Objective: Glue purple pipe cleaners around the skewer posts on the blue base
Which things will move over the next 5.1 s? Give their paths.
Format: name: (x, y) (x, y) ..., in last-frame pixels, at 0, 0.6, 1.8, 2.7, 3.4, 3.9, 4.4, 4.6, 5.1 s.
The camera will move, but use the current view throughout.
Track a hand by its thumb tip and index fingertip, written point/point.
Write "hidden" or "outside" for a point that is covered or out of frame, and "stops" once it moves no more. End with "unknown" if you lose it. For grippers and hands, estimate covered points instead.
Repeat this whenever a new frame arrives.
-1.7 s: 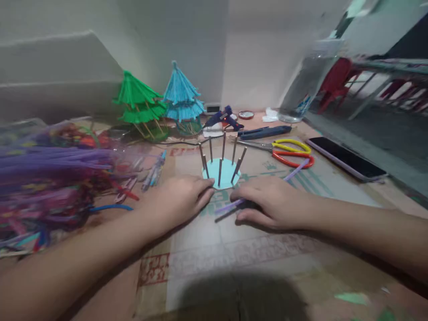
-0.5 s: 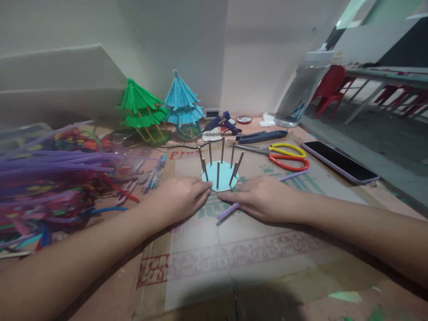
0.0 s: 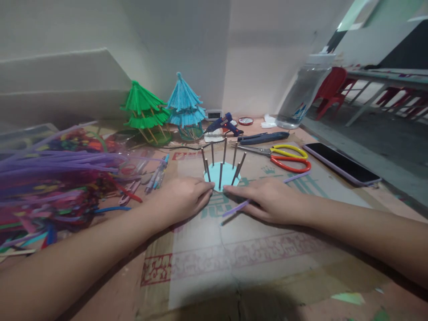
light blue base with upright skewers: (223, 176) (223, 175) (225, 175) (225, 174) (222, 173) (226, 178) (208, 177) (211, 177) (212, 177)
purple pipe cleaner: (243, 205) (237, 200) (238, 185) (269, 189) (259, 191) (240, 197) stops
dark blue hot glue gun: (223, 122) (223, 122) (223, 122) (223, 122) (229, 110) (269, 119) (260, 179) (250, 185) (242, 188)
left hand: (210, 193)/(212, 191) (211, 193)/(212, 191) (220, 190)/(217, 192) (220, 188)/(216, 191) (218, 191)/(212, 196) (212, 177)/(207, 179) (196, 182)/(191, 184) (200, 188)/(198, 183) (196, 183)/(200, 184)
right hand: (240, 208)/(227, 198) (231, 204)/(223, 184) (242, 184)/(244, 185) (256, 135)/(255, 131) (230, 126)/(230, 122) (255, 135)/(256, 135) (253, 186)/(253, 181) (246, 198)/(250, 193) (242, 200)/(249, 194)

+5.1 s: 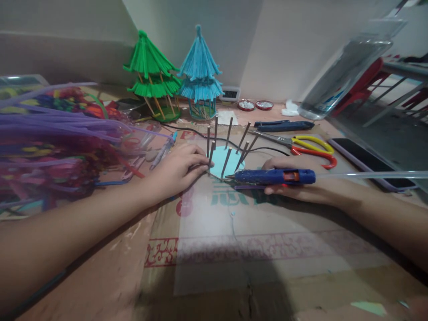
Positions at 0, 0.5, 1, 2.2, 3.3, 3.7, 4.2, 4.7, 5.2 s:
light blue base with upright skewers: (226, 162) (218, 160) stops
dark blue hot glue gun: (276, 177) (283, 167) hidden (260, 185) (279, 168) (278, 169) stops
left hand: (208, 167)/(210, 169) (197, 156)/(198, 155) (208, 174)/(211, 168) stops
right hand: (261, 191)/(267, 185) (268, 184)/(274, 180) unknown

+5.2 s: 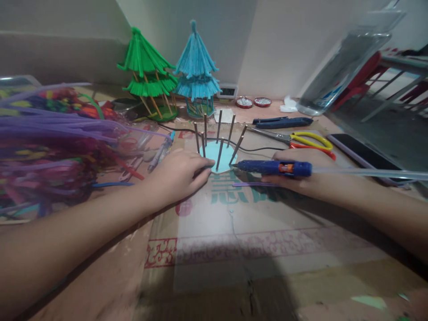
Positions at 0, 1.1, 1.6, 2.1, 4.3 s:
dark blue hot glue gun: (276, 168) (264, 173) (258, 173) (257, 177) (249, 99)
right hand: (260, 178)/(281, 176) (250, 183)/(265, 182) (247, 183)/(261, 182) (247, 186)/(263, 184) (268, 116)/(269, 116)

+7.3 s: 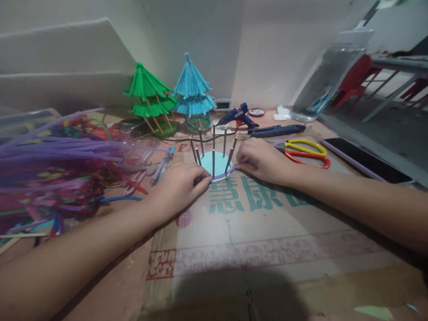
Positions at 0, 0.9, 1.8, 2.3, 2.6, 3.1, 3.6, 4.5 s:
purple pipe cleaner: (231, 170) (239, 169) (229, 170) (234, 181) stops
left hand: (209, 179)/(207, 182) (209, 178)/(207, 181) (206, 173)/(205, 172) (210, 182)/(210, 180) (208, 179)/(209, 181) (202, 166)/(202, 167) (201, 163)/(200, 164) (198, 172)/(202, 173)
right hand: (236, 166)/(238, 166) (234, 177)/(231, 160) (231, 171)/(234, 170) (237, 181)/(240, 182) stops

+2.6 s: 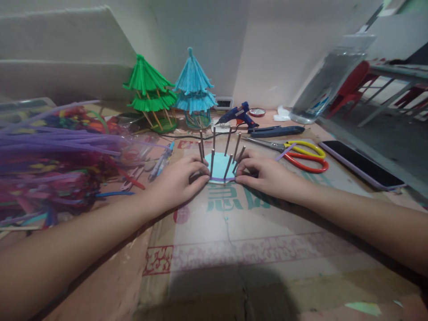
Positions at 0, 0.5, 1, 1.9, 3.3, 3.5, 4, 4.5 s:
left hand: (207, 177)/(208, 179) (202, 163)/(201, 164) (201, 161)/(200, 162) (198, 170)/(201, 171) (206, 182)/(208, 182) (206, 181)/(208, 183) (206, 181)/(208, 184) (209, 192)/(207, 190)

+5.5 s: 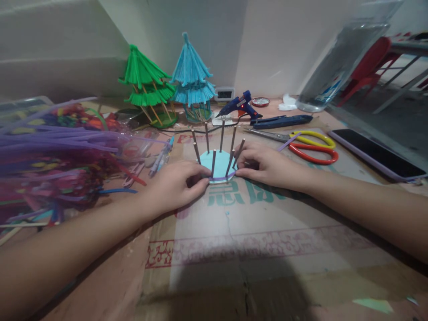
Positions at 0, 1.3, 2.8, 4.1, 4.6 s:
right hand: (235, 173)/(241, 172) (236, 174)/(243, 173) (230, 177)/(229, 176) (236, 175)/(237, 173) (236, 170)/(237, 167)

